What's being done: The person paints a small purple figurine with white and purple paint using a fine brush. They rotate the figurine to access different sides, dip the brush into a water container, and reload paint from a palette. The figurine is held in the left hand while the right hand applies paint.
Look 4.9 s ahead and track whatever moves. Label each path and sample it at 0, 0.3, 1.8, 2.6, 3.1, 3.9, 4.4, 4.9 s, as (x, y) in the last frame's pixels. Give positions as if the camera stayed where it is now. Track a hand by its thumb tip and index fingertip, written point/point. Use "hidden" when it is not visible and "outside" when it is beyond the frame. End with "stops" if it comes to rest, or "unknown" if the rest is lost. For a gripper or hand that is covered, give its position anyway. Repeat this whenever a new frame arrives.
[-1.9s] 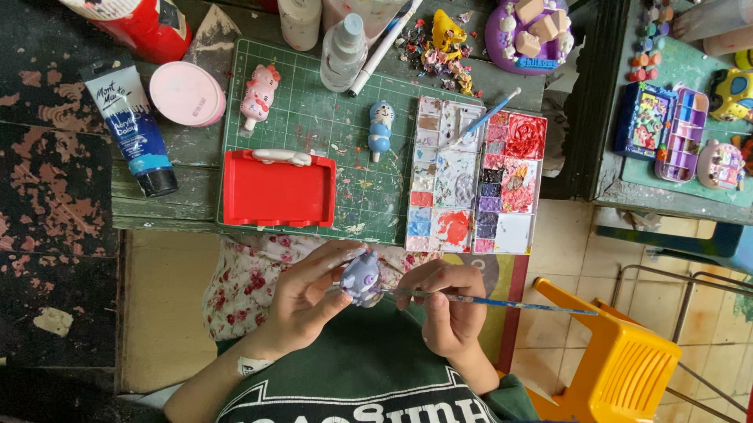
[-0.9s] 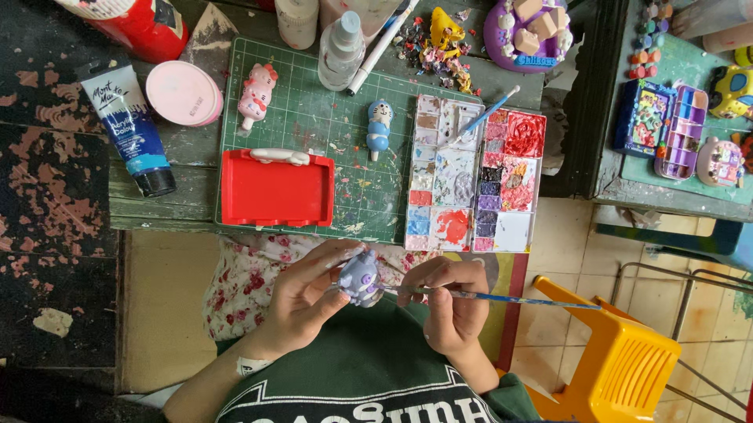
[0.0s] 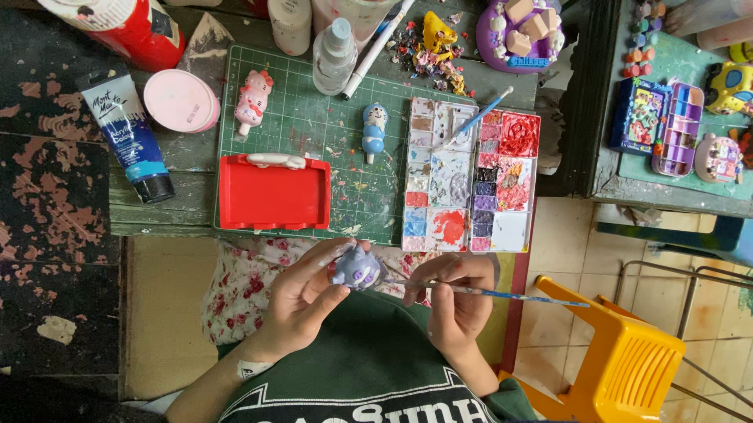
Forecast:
purple and white figurine: (358, 269) (356, 271) (350, 244) (346, 230) (342, 242) (350, 283) stops
left hand: (345, 286)/(352, 243) (345, 288)/(349, 243) (347, 264)/(332, 226) (346, 255)/(326, 219) (339, 264)/(317, 223) (339, 302)/(329, 240) (339, 304)/(330, 244) (339, 307)/(332, 247)
right hand: (443, 281)/(452, 273) (440, 286)/(450, 279) (461, 275)/(468, 269) (466, 277)/(469, 271) (454, 275)/(461, 270) (431, 287)/(435, 279) (423, 286)/(429, 279) (424, 287)/(427, 280)

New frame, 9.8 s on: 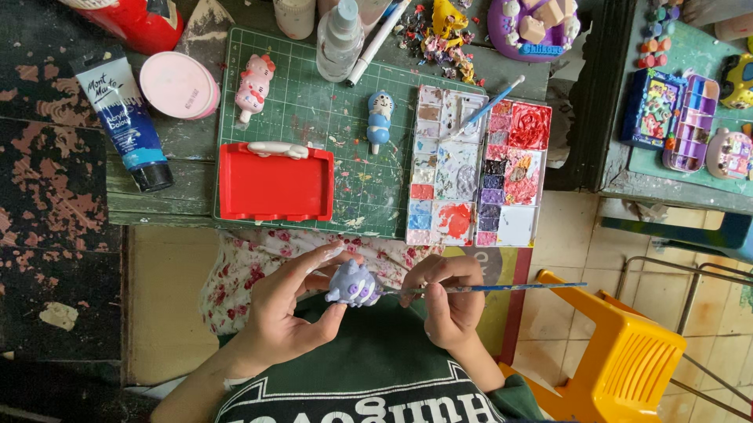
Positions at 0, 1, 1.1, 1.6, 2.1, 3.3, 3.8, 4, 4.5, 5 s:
purple and white figurine: (354, 284) (342, 259) (339, 259) (328, 253) (343, 269) stops
fine blue paintbrush: (481, 288) (496, 288) (497, 287) (466, 274) (468, 292) (478, 313) (479, 313) (479, 313) (477, 310) (475, 306)
left hand: (342, 303)/(338, 245) (326, 267)/(337, 224) (320, 261)/(336, 223) (300, 245)/(337, 218) (322, 278)/(342, 231) (342, 301)/(322, 245) (344, 299)/(327, 247) stops
right hand: (433, 282)/(436, 275) (470, 278)/(470, 269) (471, 275)/(468, 266) (416, 269)/(427, 263) (415, 288)/(434, 278) (407, 287)/(433, 284) stops

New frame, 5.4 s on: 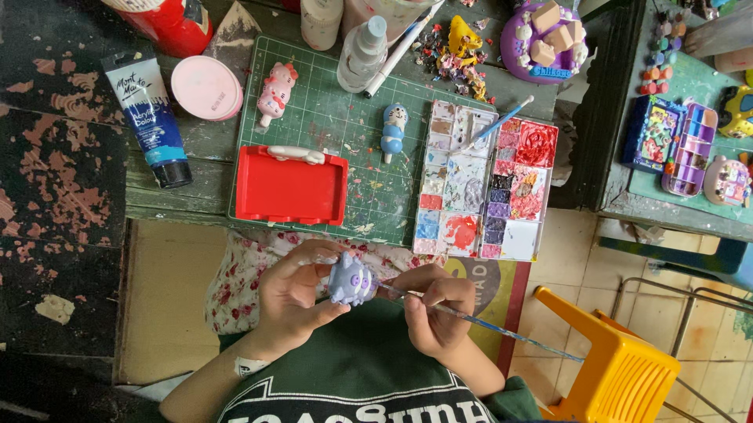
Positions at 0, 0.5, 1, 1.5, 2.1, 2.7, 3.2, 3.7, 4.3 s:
purple and white figurine: (352, 281) (350, 280) (351, 280) (351, 280) (352, 280) (351, 280) (351, 279) (351, 280) (347, 262)
left hand: (346, 306)/(333, 257) (347, 305)/(334, 257) (347, 305)/(334, 256) (345, 305)/(332, 256) (346, 305)/(334, 256) (347, 304)/(334, 255) (345, 305)/(335, 257) (345, 305)/(334, 257) (331, 278)/(334, 231)
right hand: (411, 293)/(431, 292) (408, 296)/(427, 293) (407, 301)/(427, 296) (409, 301)/(427, 297) (408, 299)/(428, 295) (413, 296)/(432, 294) (409, 296)/(429, 294) (409, 296)/(429, 293) (428, 293)/(445, 293)

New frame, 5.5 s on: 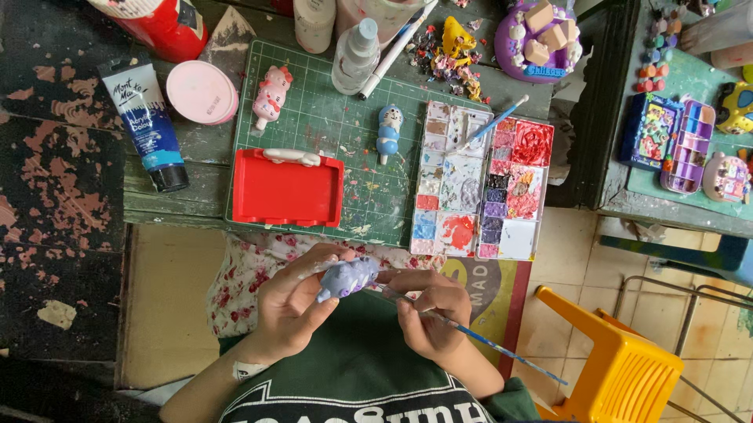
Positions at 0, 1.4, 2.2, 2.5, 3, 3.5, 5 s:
purple and white figurine: (348, 278) (346, 278) (342, 265) (342, 268) (344, 272) (341, 273) (330, 224)
fine blue paintbrush: (469, 334) (469, 328) (478, 309) (475, 298) (467, 293) (461, 298) (426, 251)
left hand: (333, 299)/(332, 258) (331, 298)/(329, 257) (328, 282)/(324, 236) (321, 275)/(333, 233) (331, 279)/(332, 238) (335, 287)/(325, 243) (311, 242)/(302, 206)
right hand: (400, 297)/(422, 297) (400, 293)/(423, 292) (421, 288)/(437, 289) (419, 290)/(436, 285) (415, 285)/(430, 280) (400, 289)/(419, 284) (367, 240)/(375, 226)

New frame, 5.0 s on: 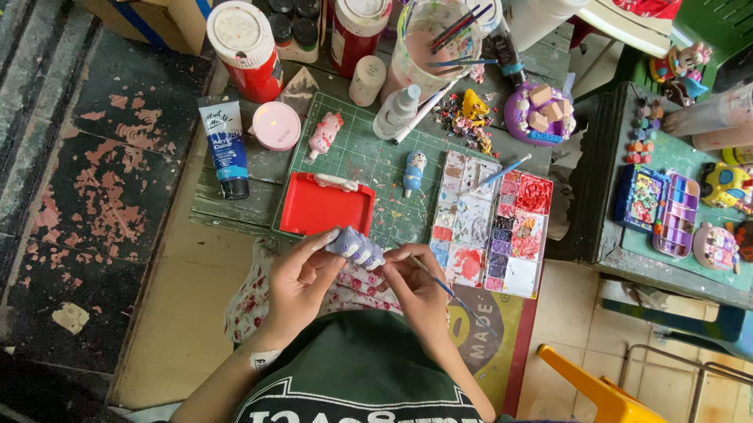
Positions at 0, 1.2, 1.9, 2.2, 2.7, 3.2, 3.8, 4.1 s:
purple and white figurine: (356, 249) (359, 251) (352, 264) (366, 310) (365, 324) stops
fine blue paintbrush: (439, 282) (440, 285) (463, 282) (490, 233) (464, 242) (457, 240) stops
left hand: (339, 263)/(335, 231) (337, 261)/(345, 231) (333, 268)/(343, 233) (351, 290)/(378, 282) (355, 303)/(379, 303) stops
right hand: (387, 267)/(395, 255) (378, 272)/(389, 258) (422, 261)/(415, 253) (449, 253)/(435, 258) (426, 263)/(424, 257) (420, 267)/(415, 259) stops

